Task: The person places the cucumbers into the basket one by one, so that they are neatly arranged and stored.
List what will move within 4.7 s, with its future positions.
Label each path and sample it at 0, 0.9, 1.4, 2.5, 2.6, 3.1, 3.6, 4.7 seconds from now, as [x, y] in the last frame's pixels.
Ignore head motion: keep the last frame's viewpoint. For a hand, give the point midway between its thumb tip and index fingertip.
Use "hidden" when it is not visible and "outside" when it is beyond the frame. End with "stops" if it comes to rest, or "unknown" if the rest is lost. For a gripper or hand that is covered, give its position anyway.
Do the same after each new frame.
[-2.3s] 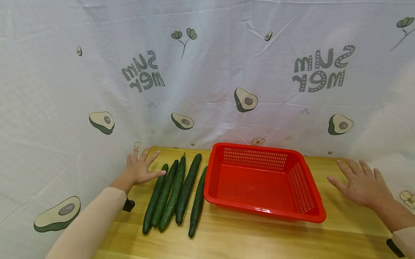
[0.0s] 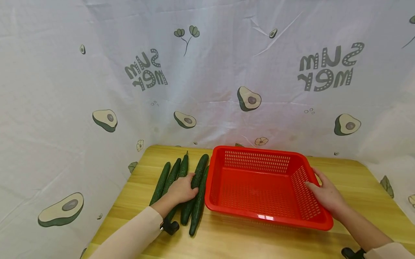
dark green cucumber: [194, 189] [184, 185] [186, 175] [233, 171] [237, 171] [247, 175] [253, 173] [255, 173]
left hand: [203, 182] [196, 175] [193, 163] [239, 174] [242, 174] [254, 178] [257, 173] [253, 171]
right hand: [320, 174] [322, 178] [322, 177] [322, 180] stops

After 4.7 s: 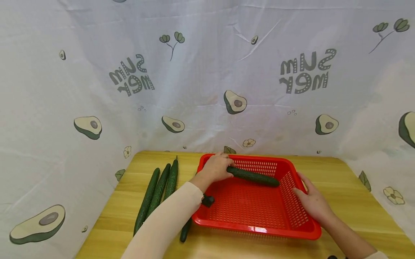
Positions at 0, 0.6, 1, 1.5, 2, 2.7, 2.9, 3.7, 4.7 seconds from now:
green cucumber with stem: [171, 187] [171, 187] [171, 187] [169, 197] [174, 197] [175, 192] [172, 186] [187, 169] [229, 174]
left hand: [242, 172] [218, 154] [187, 168] [185, 176] [188, 184] [185, 183] [182, 178] [198, 169] [236, 177]

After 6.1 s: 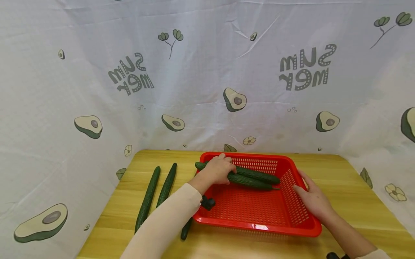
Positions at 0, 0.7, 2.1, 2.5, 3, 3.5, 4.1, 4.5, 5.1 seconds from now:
dark green cucumber: [147, 200] [147, 200] [145, 203] [145, 203] [142, 191] [151, 179] [176, 173] [209, 168] [238, 179]
left hand: [241, 180] [238, 175] [158, 190] [155, 191] [155, 184] [165, 173] [194, 171] [220, 170] [248, 180]

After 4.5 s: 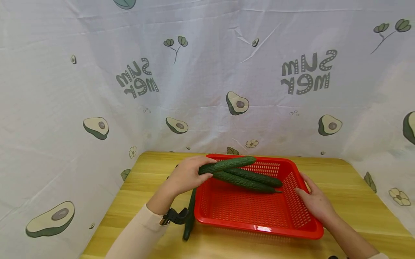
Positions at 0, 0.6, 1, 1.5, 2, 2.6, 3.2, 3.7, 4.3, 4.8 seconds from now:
dark green cucumber: [211, 168] [240, 180] [246, 185] [247, 187] [248, 195] stops
left hand: [222, 171] [249, 182] [257, 187] [259, 191] [258, 194] [262, 182] [229, 160] [191, 164] [176, 183] [175, 189]

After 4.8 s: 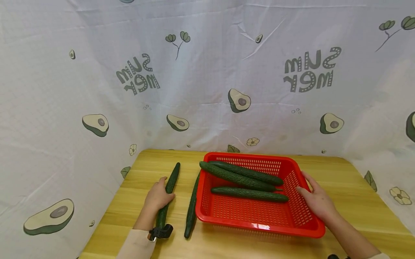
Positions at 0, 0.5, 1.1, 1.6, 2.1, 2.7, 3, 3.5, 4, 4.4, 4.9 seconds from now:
dark green cucumber: [167, 196] [166, 194] [166, 187] [168, 177] [191, 175] [242, 182] [254, 191] [252, 195] [250, 200] stops
left hand: [176, 187] [175, 184] [176, 180] [180, 171] [206, 171] [251, 183] [263, 192] [264, 197] stops

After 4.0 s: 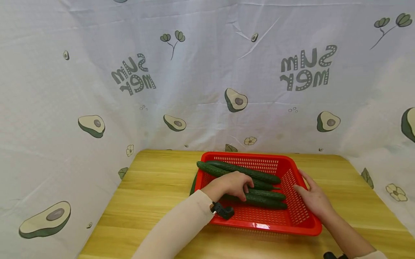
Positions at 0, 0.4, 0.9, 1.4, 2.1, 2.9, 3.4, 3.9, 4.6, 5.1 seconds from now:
dark green cucumber: [193, 186] [193, 186] [193, 186] [193, 186] [193, 186] [193, 186] [188, 203] [180, 197] [172, 184] [185, 180]
left hand: [258, 196] [258, 196] [258, 195] [259, 180] [212, 156] [196, 193] [196, 194] [186, 189] [181, 180] [196, 178]

